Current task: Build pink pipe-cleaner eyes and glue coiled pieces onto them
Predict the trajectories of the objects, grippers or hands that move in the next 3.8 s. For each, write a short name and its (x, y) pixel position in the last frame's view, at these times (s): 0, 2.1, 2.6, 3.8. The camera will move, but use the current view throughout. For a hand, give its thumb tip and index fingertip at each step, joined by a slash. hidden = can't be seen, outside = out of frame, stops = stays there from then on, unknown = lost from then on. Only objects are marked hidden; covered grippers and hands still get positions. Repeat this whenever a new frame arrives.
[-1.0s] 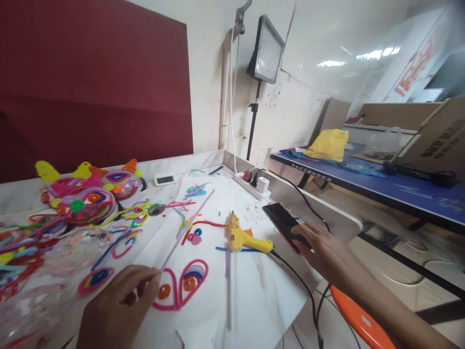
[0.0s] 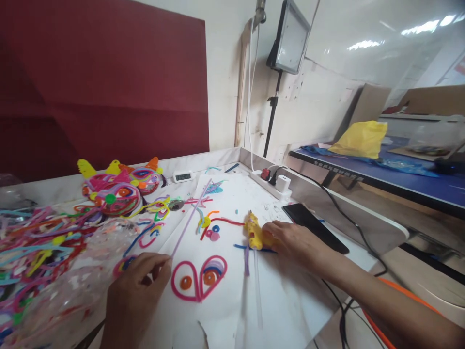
black-handled scissors: (91, 336) (40, 316) (280, 307) (275, 255)
long lilac pipe cleaner: (190, 219) hidden (201, 228) (207, 225)
left hand: (166, 264)/(168, 264) (177, 260)/(174, 250) (178, 266)/(182, 268) (183, 268)/(183, 269)
right hand: (274, 243)/(265, 238) (113, 247)/(78, 250) (285, 280)/(285, 294) (279, 250)/(277, 245)

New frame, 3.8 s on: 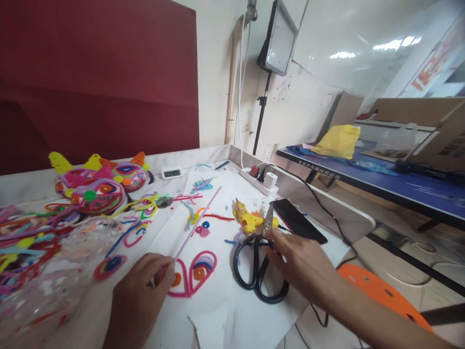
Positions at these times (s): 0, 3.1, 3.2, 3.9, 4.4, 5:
black-handled scissors: (263, 248) hidden (246, 286) (219, 270) (215, 264) (234, 204)
long lilac pipe cleaner: (198, 222) (200, 220) (199, 218) (171, 215) (167, 230) (167, 230)
left hand: (173, 265)/(173, 267) (181, 273)/(179, 286) (179, 273)/(178, 286) (160, 260)/(162, 268) (160, 259)/(160, 268) (157, 252)/(158, 257)

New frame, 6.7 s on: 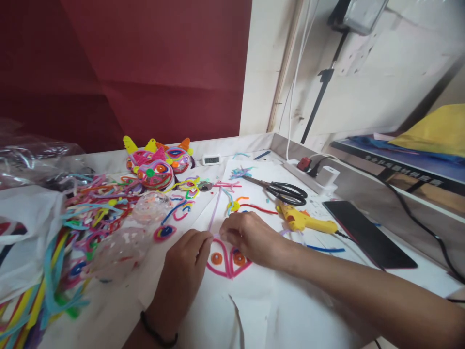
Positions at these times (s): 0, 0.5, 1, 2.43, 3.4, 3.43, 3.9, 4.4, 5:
left hand: (209, 239)/(214, 240) (207, 238)/(208, 242) (207, 244)/(211, 250) (205, 248)/(209, 252) (209, 241)/(206, 246) (209, 241)/(206, 246) unknown
right hand: (231, 236)/(224, 244) (222, 235)/(216, 240) (224, 241)/(217, 243) (221, 239)/(217, 244) (304, 196)/(298, 200) (314, 195)/(306, 199) (365, 221)/(351, 222) (336, 234)/(310, 218) (307, 227)/(292, 211)

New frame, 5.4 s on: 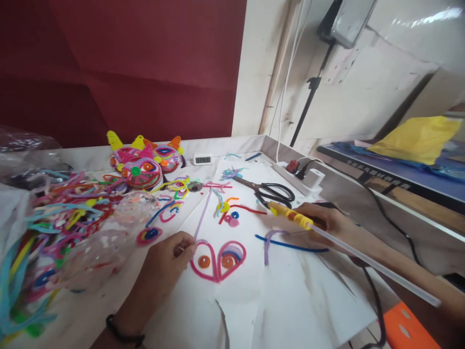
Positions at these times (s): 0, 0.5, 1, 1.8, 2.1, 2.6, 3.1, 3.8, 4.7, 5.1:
yellow hot glue gun: (292, 216) (285, 233) (232, 246) (224, 248) (227, 247) (241, 277) (244, 291) (223, 254) stops
left hand: (197, 246)/(195, 252) (196, 248)/(194, 254) (192, 248)/(192, 253) (189, 248)/(191, 251) (188, 246)/(189, 250) (189, 245)/(188, 250) (189, 245)/(188, 250) (187, 247)/(189, 251) stops
right hand: (303, 233)/(292, 221) (293, 251)/(280, 253) (238, 261)/(236, 268) (229, 262)/(224, 266) (231, 262)/(226, 266) (249, 299)/(225, 274) (255, 310)/(231, 283) (231, 273)/(215, 254) (230, 272)/(219, 260) (228, 270)/(215, 257)

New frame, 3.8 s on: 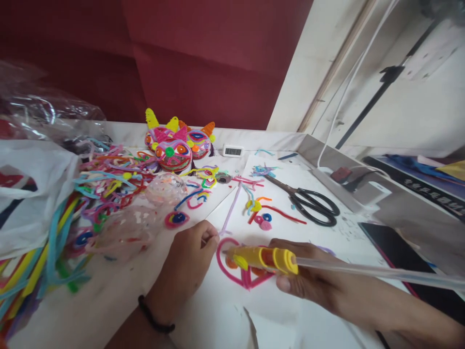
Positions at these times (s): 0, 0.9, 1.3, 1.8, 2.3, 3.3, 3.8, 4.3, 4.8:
right hand: (276, 285)/(252, 255) (271, 282)/(254, 263) (270, 280)/(250, 259) (270, 277)/(249, 257) (270, 274)/(253, 257) (272, 274)/(252, 254) (272, 273)/(254, 257) (270, 275)/(252, 259) (270, 277)/(253, 262)

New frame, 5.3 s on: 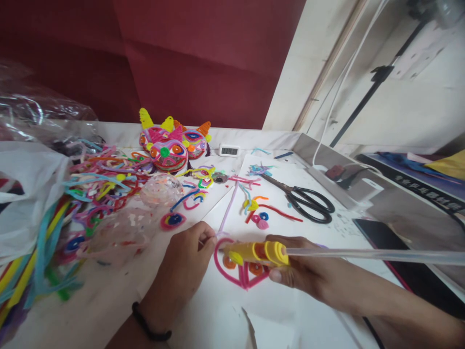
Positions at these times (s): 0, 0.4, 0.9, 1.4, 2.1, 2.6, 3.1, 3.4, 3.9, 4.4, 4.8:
yellow hot glue gun: (256, 253) (256, 256) (258, 252) (257, 253) (270, 252) (282, 281) (287, 284) (296, 300) stops
left hand: (213, 238)/(214, 245) (212, 239)/(214, 244) (212, 239)/(214, 244) (212, 239)/(214, 244) (212, 239)/(214, 245) (213, 238)/(214, 242) (217, 243)/(219, 246) (222, 246)/(224, 248) (214, 241)/(218, 245) (211, 246)/(216, 251) (210, 249)/(215, 253)
right hand: (268, 273)/(249, 255) (268, 275)/(251, 260) (270, 272)/(254, 259) (269, 274)/(252, 261) (279, 274)/(256, 254) (291, 292)/(282, 274) (294, 271)/(274, 247) (237, 244)/(227, 244) (237, 238)/(231, 245) (234, 238)/(228, 243) (234, 240)/(229, 245)

